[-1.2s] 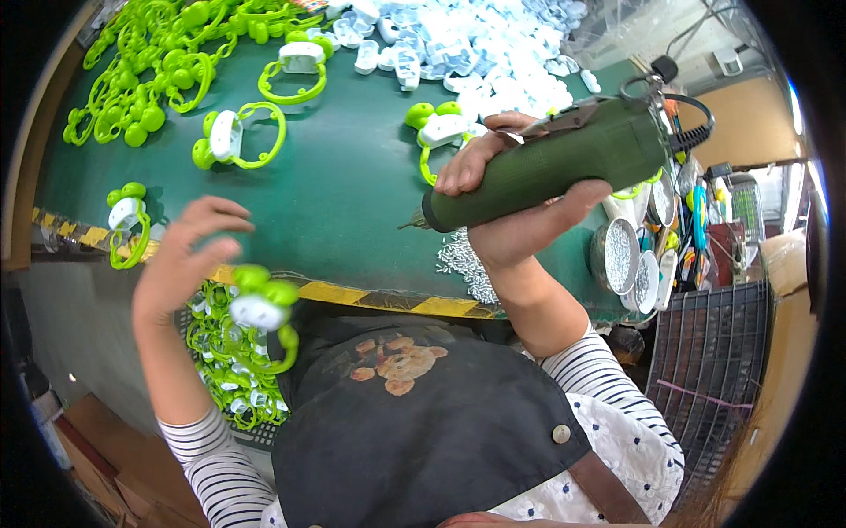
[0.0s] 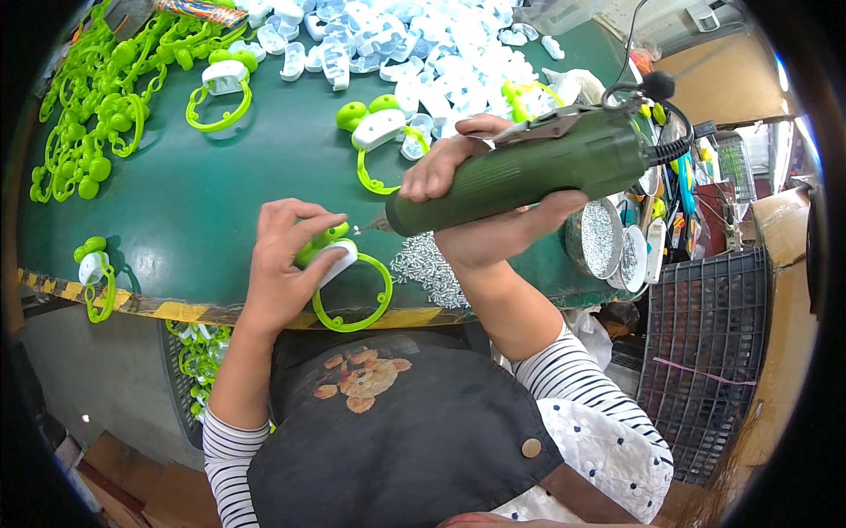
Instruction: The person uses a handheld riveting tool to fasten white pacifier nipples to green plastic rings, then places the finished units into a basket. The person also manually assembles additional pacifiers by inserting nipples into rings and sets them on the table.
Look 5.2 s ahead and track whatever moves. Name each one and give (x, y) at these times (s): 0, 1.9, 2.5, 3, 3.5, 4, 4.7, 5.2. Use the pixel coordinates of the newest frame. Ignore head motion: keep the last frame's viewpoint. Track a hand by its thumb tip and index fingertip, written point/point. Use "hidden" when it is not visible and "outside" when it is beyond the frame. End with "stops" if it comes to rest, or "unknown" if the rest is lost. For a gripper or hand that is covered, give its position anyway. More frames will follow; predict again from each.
dark green electric screwdriver: (518, 174) (465, 250) (447, 277) (431, 272) (356, 249) (481, 163) (534, 174) (510, 194)
green and white ring toy: (344, 275) (345, 277) (343, 277) (342, 276) (346, 304) (348, 277) stops
left hand: (339, 255)/(339, 223) (340, 273)/(325, 262) (334, 273)/(323, 264) (341, 276)/(322, 230) (336, 276)/(323, 236) (358, 267)/(340, 220) (363, 243)/(358, 222) (347, 245)/(339, 235)
right hand: (597, 211)/(459, 114) (563, 327)/(354, 195) (516, 379)/(329, 207) (441, 367)/(305, 214) (315, 323)/(279, 236) (489, 203)/(428, 132) (618, 220)/(481, 111) (603, 263)/(422, 135)

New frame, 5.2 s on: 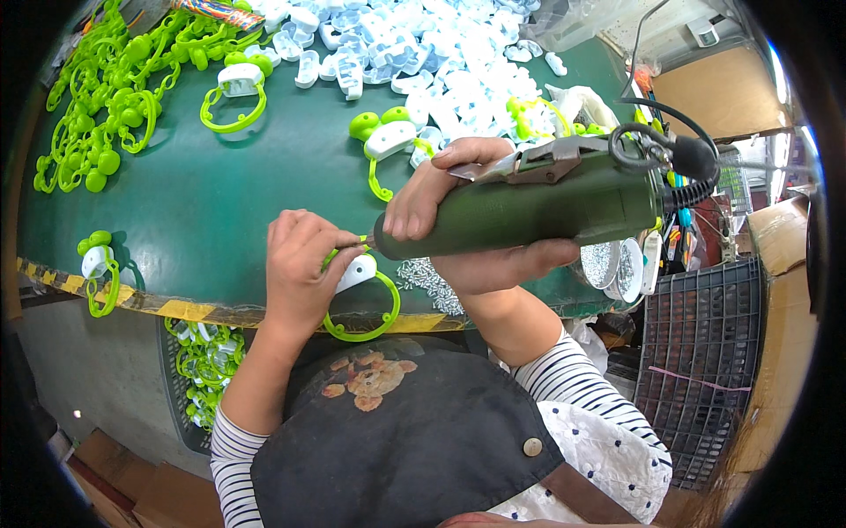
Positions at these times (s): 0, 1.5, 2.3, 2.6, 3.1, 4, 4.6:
dark green electric screwdriver: (518, 205) (481, 229) (367, 257) (355, 280) (461, 183) (510, 207) (531, 223)
green and white ring toy: (358, 286) (358, 292) (356, 299) (348, 306) (219, 350) hidden hidden
green and white ring toy: (99, 271) (99, 271) (99, 271) (99, 271) (99, 271) (313, 292) (353, 290)
left hand: (355, 251)/(349, 241) (343, 267)/(332, 258) (325, 269)/(314, 268) (322, 266)/(322, 245) (179, 295)/(188, 280) (302, 272)/(300, 241) (347, 273)/(341, 246)
right hand: (601, 268)/(438, 148) (564, 301)/(368, 175) (309, 324)/(285, 243) (319, 335)/(283, 236) (557, 199)/(404, 133) (539, 247)/(445, 168) (585, 266)/(466, 177)

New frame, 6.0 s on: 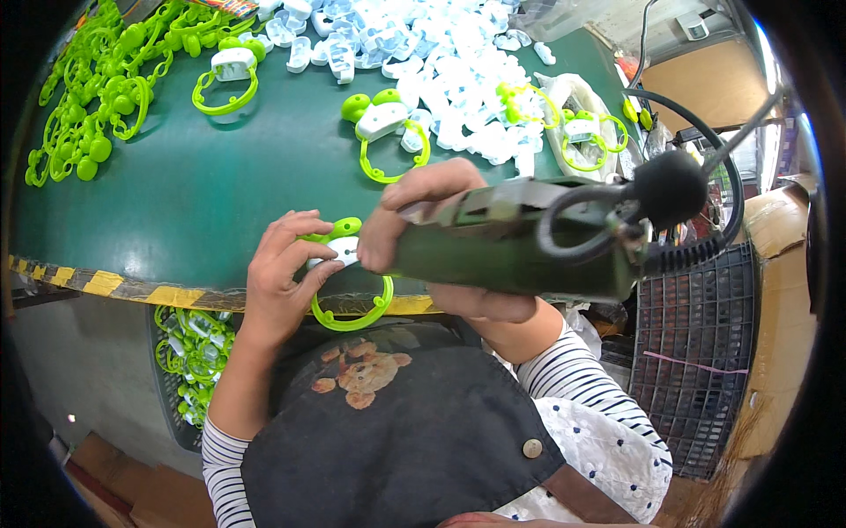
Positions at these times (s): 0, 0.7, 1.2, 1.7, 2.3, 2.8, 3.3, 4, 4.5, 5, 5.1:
dark green electric screwdriver: (502, 244) (473, 223) (460, 248) (380, 286) (452, 195) (510, 187) (500, 207) (493, 216) (411, 220) (503, 198) (492, 196)
left hand: (332, 263)/(326, 251) (336, 262)/(328, 253) (334, 267)/(319, 250) (331, 272)/(325, 240) (339, 268)/(326, 225) (344, 252)/(343, 235) (336, 252)/(338, 238) (359, 267)/(337, 220) (358, 267)/(333, 242) (356, 271)/(341, 225) (357, 270)/(344, 223)
right hand: (516, 308)/(385, 181) (534, 286)/(378, 174) (528, 345)/(347, 192) (326, 352)/(296, 243) (481, 244)/(389, 160) (597, 236)/(441, 128) (591, 276)/(420, 148) (543, 294)/(379, 152) (345, 262)/(325, 206) (543, 247)/(431, 165) (520, 237)/(429, 167)

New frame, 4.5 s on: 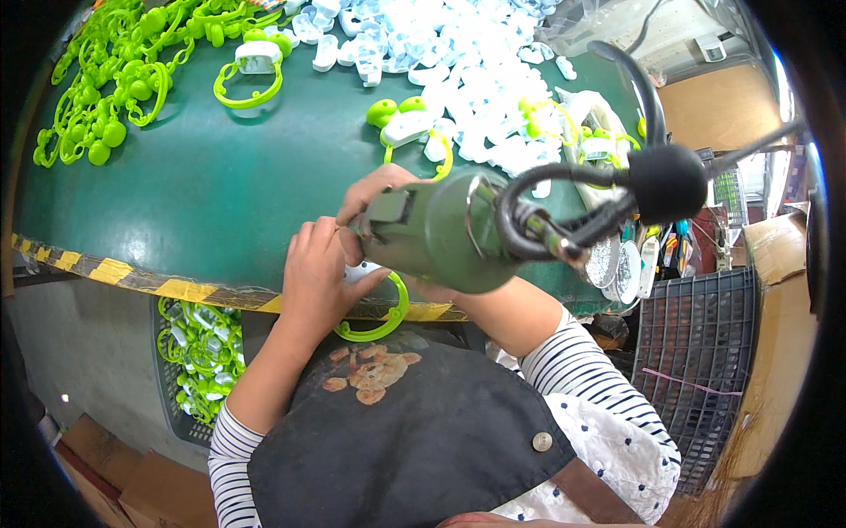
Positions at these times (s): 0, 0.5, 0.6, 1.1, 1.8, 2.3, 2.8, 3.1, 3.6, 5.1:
dark green electric screwdriver: (436, 231) (526, 216) (515, 212) (564, 228) (543, 232) (407, 236) (331, 254) (525, 194) (489, 210) (589, 173)
green and white ring toy: (366, 284) (361, 281) (361, 279) (365, 284) (355, 279) (355, 282) (362, 298) (307, 292) hidden hidden
green and white ring toy: (411, 139) (411, 139) (411, 139) (411, 139) (411, 139) (411, 139) (411, 139) (411, 139) (411, 139) (354, 215)
small white plastic shell: (439, 141) (439, 141) (439, 141) (439, 141) hidden hidden hidden hidden hidden (395, 208)
left hand: (373, 270)/(350, 244) (371, 274)/(360, 228) (371, 274)/(362, 227) (387, 258)/(387, 242) (360, 284)/(333, 225) (356, 281)/(329, 226) (361, 278)/(332, 215) (304, 299)/(279, 242) (304, 277)/(301, 262) (350, 216)/(351, 180)
right hand: (371, 270)/(350, 211) (563, 266)/(457, 177) (541, 255)/(453, 178) (624, 286)/(496, 172) (592, 304)/(421, 172) (353, 310)/(303, 208) (305, 301)/(288, 212) (573, 246)/(428, 141) (512, 254)/(415, 172) (646, 239)/(552, 117)

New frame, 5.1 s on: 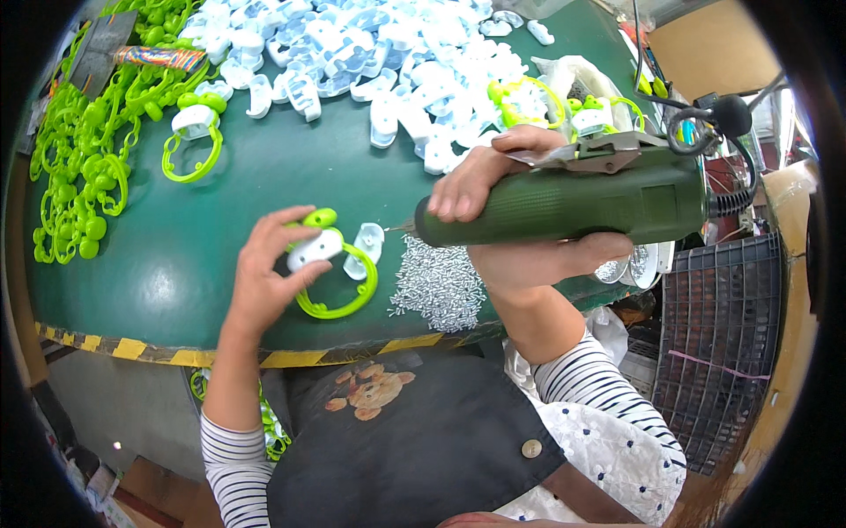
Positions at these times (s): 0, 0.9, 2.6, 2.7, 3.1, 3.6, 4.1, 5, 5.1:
dark green electric screwdriver: (562, 201) (364, 298) (546, 224) (547, 224) (532, 257) (450, 294) (411, 269) (426, 339) (421, 344)
green and white ring toy: (325, 263) (334, 299) (355, 314) (354, 314) (353, 315) (346, 312) (349, 311) (338, 316) (339, 316)
small white plastic shell: (364, 249) hidden (377, 171) stops
left hand: (322, 263)/(314, 228) (331, 280)/(320, 238) (374, 277)/(366, 267) (373, 277)/(365, 269) (359, 281)/(362, 273) (322, 286)/(319, 273) (346, 282)/(329, 283) (323, 309)/(311, 305) (317, 318)/(306, 312)
right hand: (644, 275)/(503, 132) (330, 358)/(275, 250) (630, 262)/(502, 160) (631, 264)/(502, 161) (618, 315)/(450, 193) (476, 391)/(331, 220) (386, 327)/(317, 234) (503, 433)/(310, 263) (486, 440)/(308, 267)

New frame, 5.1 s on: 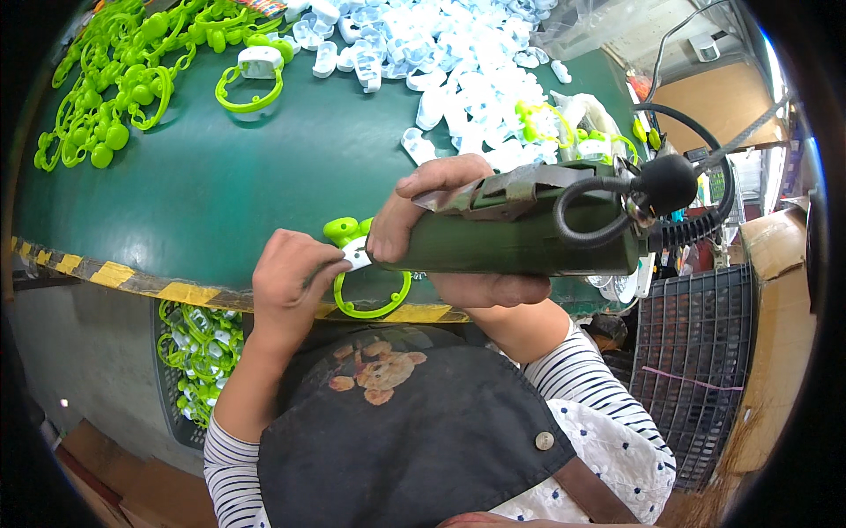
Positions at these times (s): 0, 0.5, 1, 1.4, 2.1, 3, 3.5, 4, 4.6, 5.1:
dark green electric screwdriver: (509, 227) (457, 266) (423, 256) (502, 202) (392, 225) (578, 191) (550, 178) (545, 187) (567, 198) (552, 202)
green and white ring toy: (365, 265) (363, 267) (360, 272) (366, 263) (363, 274) (269, 333) hidden hidden hidden hidden
green and white ring toy: (255, 73) (255, 73) (255, 73) (255, 73) (255, 73) (255, 73) (255, 75) (299, 212) (367, 256) (367, 255)
left hand: (340, 266)/(335, 255) (336, 267)/(327, 255) (344, 268)/(340, 251) (350, 253)/(339, 245) (343, 247)/(335, 226) (246, 298)/(241, 274) (247, 48)/(253, 38) (281, 188)/(284, 162) (379, 242)/(379, 214) (367, 244)/(370, 229)
right hand: (565, 304)/(395, 176) (407, 325)/(349, 203) (363, 295)/(335, 222) (580, 271)/(408, 156) (352, 303)/(311, 198) (621, 231)/(527, 141) (606, 191)/(502, 144) (563, 214)/(491, 150) (627, 240)/(530, 137) (619, 251)/(500, 138)

